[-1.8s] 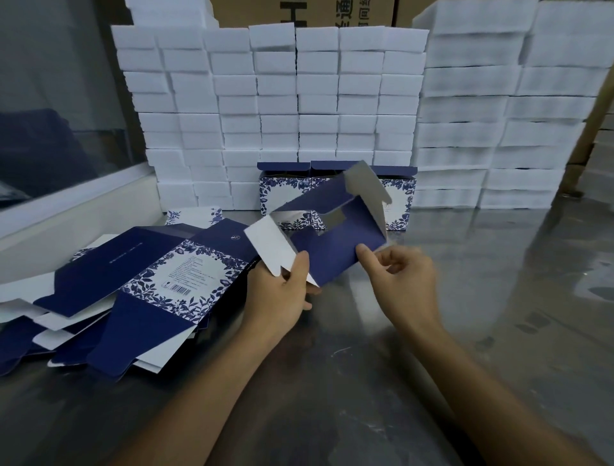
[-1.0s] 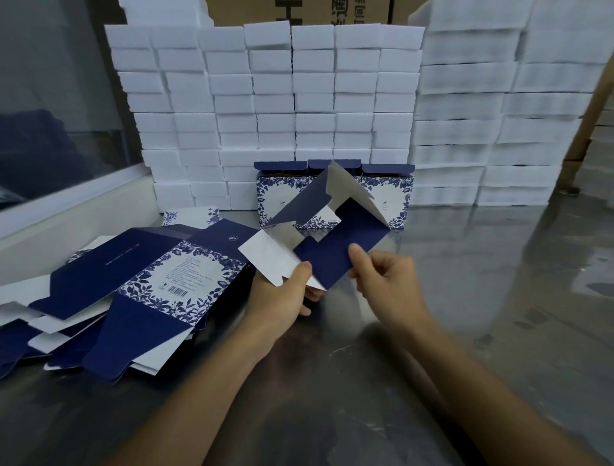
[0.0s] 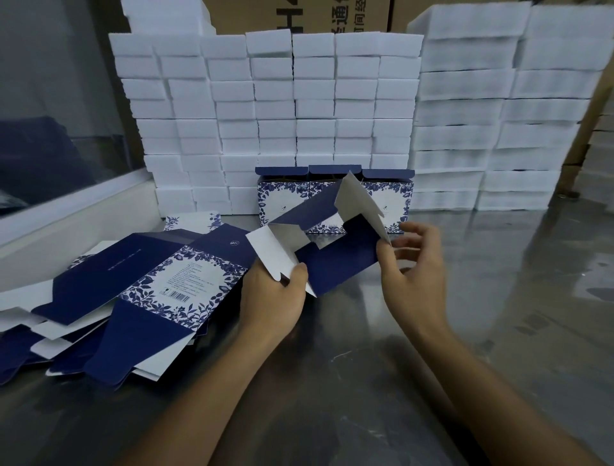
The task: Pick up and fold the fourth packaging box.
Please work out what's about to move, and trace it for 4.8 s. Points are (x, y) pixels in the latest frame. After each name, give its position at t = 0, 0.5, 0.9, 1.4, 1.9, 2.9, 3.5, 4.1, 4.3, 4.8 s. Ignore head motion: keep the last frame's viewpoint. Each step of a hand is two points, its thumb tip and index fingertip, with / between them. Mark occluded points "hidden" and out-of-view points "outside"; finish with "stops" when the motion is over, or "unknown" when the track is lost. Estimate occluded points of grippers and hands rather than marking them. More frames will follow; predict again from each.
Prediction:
navy and white floral packaging box: (319, 238) (316, 245) (313, 250) (320, 256) (317, 261) (313, 255) (335, 263) (329, 269) (330, 268) (334, 265)
left hand: (299, 264)/(297, 266) (304, 252)/(263, 196) (284, 231)/(289, 239) (307, 242)/(303, 246) (309, 245)/(301, 248) (308, 243)/(298, 245) (316, 255)/(317, 221) (291, 250)/(281, 273) (295, 251)/(283, 273) (311, 284)/(289, 303)
right hand: (381, 239)/(398, 228) (373, 254)/(366, 225) (350, 255)/(350, 234) (355, 244)/(365, 249) (360, 250)/(365, 261) (349, 303)/(354, 298) (359, 246)/(353, 241) (367, 237)/(357, 254) (367, 237)/(358, 254) (369, 236)/(362, 253)

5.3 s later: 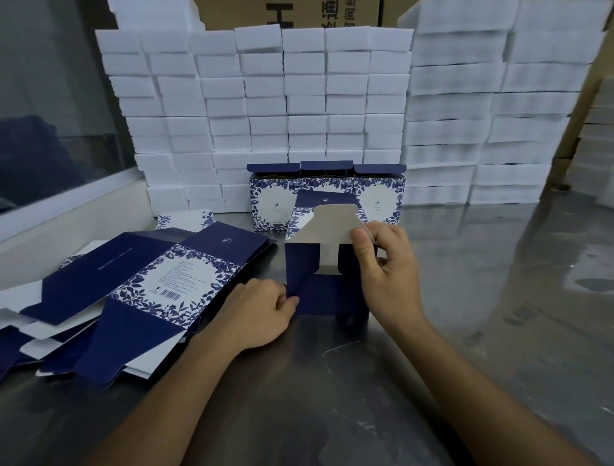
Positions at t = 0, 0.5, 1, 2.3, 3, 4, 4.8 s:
navy and white floral packaging box: (326, 259) (313, 257) (313, 257) (316, 256) (314, 254) (312, 230) (313, 256)
left hand: (295, 294)/(275, 312) (269, 254)/(284, 229) (275, 245)/(284, 238) (285, 242)/(290, 237) (298, 273)/(266, 221) (295, 253)/(280, 245) (302, 259)/(264, 230)
right hand: (360, 230)/(353, 245) (345, 244)/(343, 241) (346, 242)/(339, 244) (349, 242)/(345, 237) (334, 264)/(350, 233) (340, 246)/(349, 253) (368, 239)/(360, 276)

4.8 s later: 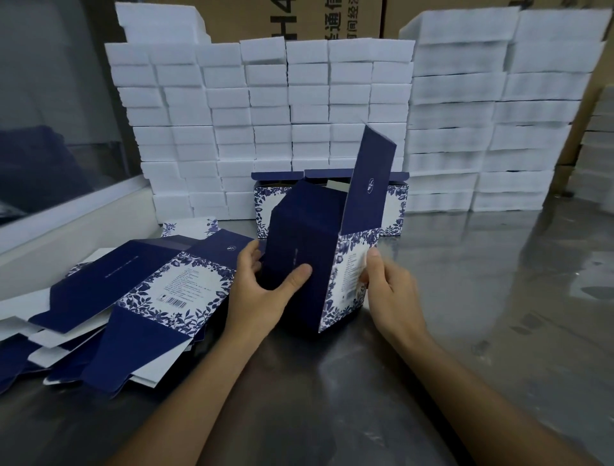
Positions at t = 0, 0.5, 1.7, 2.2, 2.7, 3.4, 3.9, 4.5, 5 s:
navy and white floral packaging box: (319, 264) (340, 271) (328, 261) (324, 256) (312, 255) (331, 270) (336, 269) (318, 262) (316, 267)
left hand: (307, 268)/(269, 239) (332, 294)/(312, 256) (335, 313)/(289, 221) (331, 309)/(288, 220) (328, 303)/(281, 222) (306, 257)/(300, 232) (295, 246)/(290, 229) (263, 240)/(267, 254) (255, 259)/(260, 275)
right hand: (373, 247)/(365, 284) (396, 232)/(350, 237) (374, 258)/(370, 287) (354, 263)/(354, 301) (341, 262)/(343, 307) (376, 231)/(356, 246) (382, 228)/(367, 244) (367, 231)/(358, 241) (361, 229)/(356, 242)

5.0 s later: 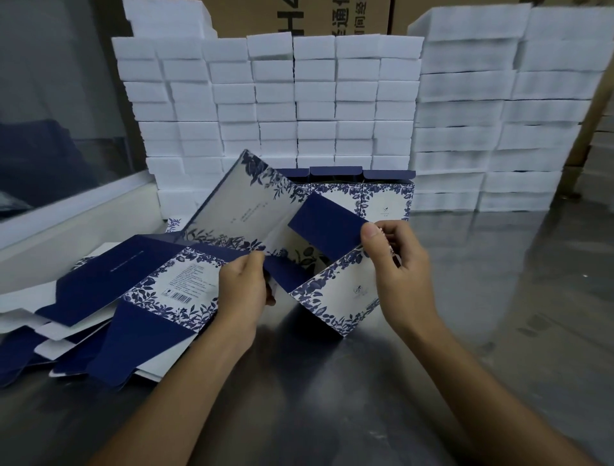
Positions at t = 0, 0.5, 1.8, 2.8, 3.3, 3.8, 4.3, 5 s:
navy and white floral packaging box: (321, 264) (327, 264) (328, 275) (329, 266) (331, 273) (340, 268) stops
left hand: (261, 256)/(265, 272) (270, 253)/(278, 263) (288, 245)/(287, 249) (324, 277)/(287, 242) (282, 237)/(288, 259) (312, 253)/(313, 229) (308, 247)/(315, 241) (308, 244)/(313, 240)
right hand: (368, 227)/(363, 240) (364, 224)/(364, 235) (384, 231)/(368, 259) (372, 242)/(380, 241) (382, 227)/(353, 233) (358, 244)/(354, 235) (328, 249)/(323, 245) (350, 244)/(348, 241)

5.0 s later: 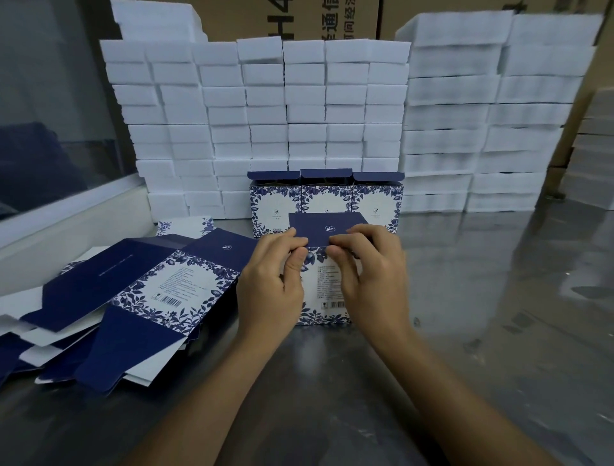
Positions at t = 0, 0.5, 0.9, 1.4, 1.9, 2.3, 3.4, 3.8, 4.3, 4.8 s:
navy and white floral packaging box: (326, 269) (326, 268) (326, 269) (322, 266) (306, 275) (310, 275) (332, 276) (330, 274) (326, 271) (325, 269)
left hand: (296, 246)/(302, 242) (297, 246)/(299, 241) (281, 246)/(290, 242) (308, 259)/(283, 218) (262, 245)/(278, 240) (304, 257)/(283, 213) (301, 249)/(310, 242) (298, 248)/(306, 240) (291, 247)/(301, 239) (291, 250)/(300, 239)
right hand: (338, 245)/(337, 243) (358, 241)/(352, 243) (370, 236)/(369, 227) (331, 270)/(367, 225) (344, 251)/(371, 223) (328, 259)/(356, 214) (319, 248)/(319, 248) (334, 252)/(337, 246) (356, 244)/(347, 238) (352, 244)/(351, 244)

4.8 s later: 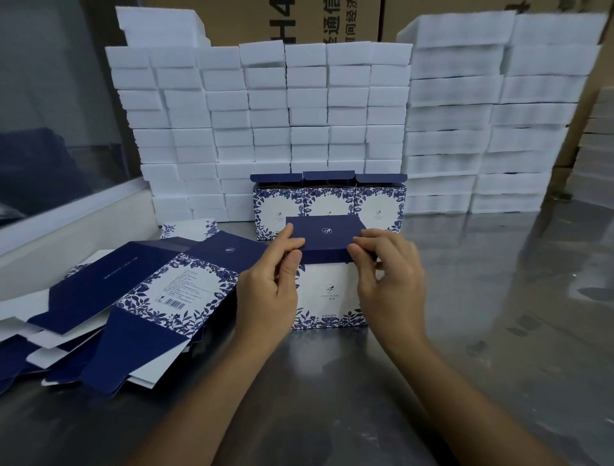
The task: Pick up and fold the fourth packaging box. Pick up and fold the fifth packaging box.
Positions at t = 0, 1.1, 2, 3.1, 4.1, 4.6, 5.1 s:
navy and white floral packaging box: (327, 272) (353, 261) (454, 249) (432, 212) (426, 207) stops
left hand: (293, 253)/(302, 241) (340, 315)/(335, 257) (310, 296)/(301, 280) (312, 288)/(302, 272) (312, 288)/(303, 271) (310, 290)/(301, 288) (309, 298)/(303, 304)
right hand: (354, 246)/(353, 246) (340, 270)/(370, 226) (409, 258)/(469, 218) (399, 234)/(438, 203) (397, 242)/(415, 234) (374, 271)/(382, 257) (367, 286)/(360, 282)

